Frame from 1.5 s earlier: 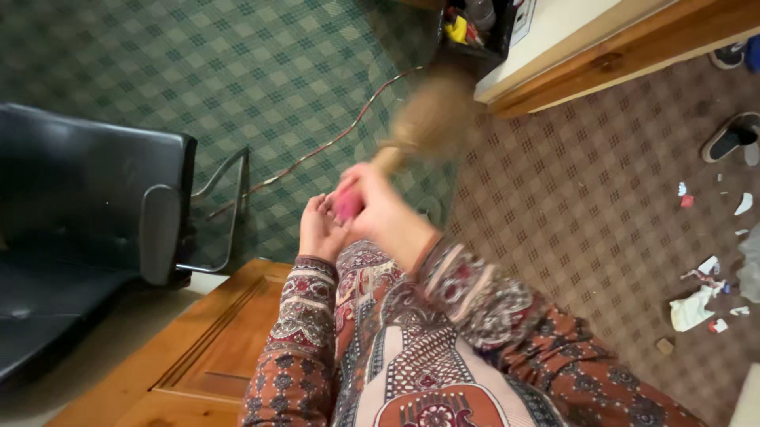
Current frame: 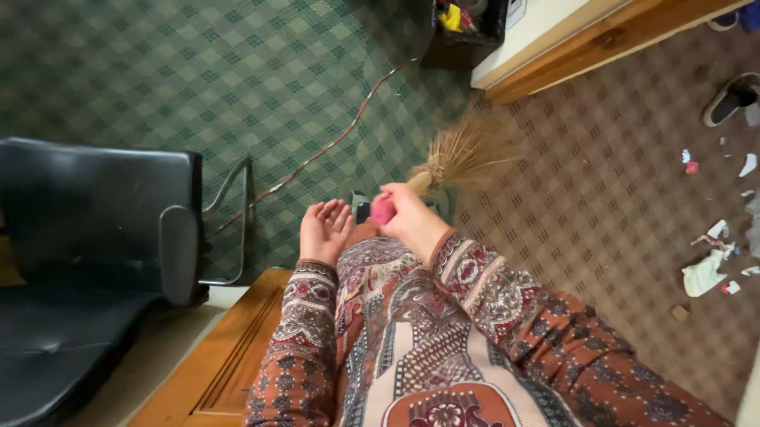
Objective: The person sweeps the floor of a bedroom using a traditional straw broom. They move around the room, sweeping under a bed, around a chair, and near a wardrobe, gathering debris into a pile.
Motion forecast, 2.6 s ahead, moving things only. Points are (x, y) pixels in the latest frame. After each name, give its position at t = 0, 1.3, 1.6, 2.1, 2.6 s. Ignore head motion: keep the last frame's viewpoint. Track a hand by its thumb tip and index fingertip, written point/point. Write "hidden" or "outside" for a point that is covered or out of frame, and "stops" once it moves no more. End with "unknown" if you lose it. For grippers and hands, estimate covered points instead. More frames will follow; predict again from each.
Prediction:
straw broom with pink-tipped handle: (430, 177) (339, 136) (471, 164) (345, 101) (257, 5)
left hand: (320, 205)/(334, 201) (314, 200)/(328, 198) (314, 194)/(329, 192) (277, 196)/(290, 190) (308, 242)/(309, 231)
right hand: (382, 186)/(388, 192) (367, 180)/(367, 185) (445, 175)/(451, 181) (365, 73)/(372, 78) (315, 40)/(321, 40)

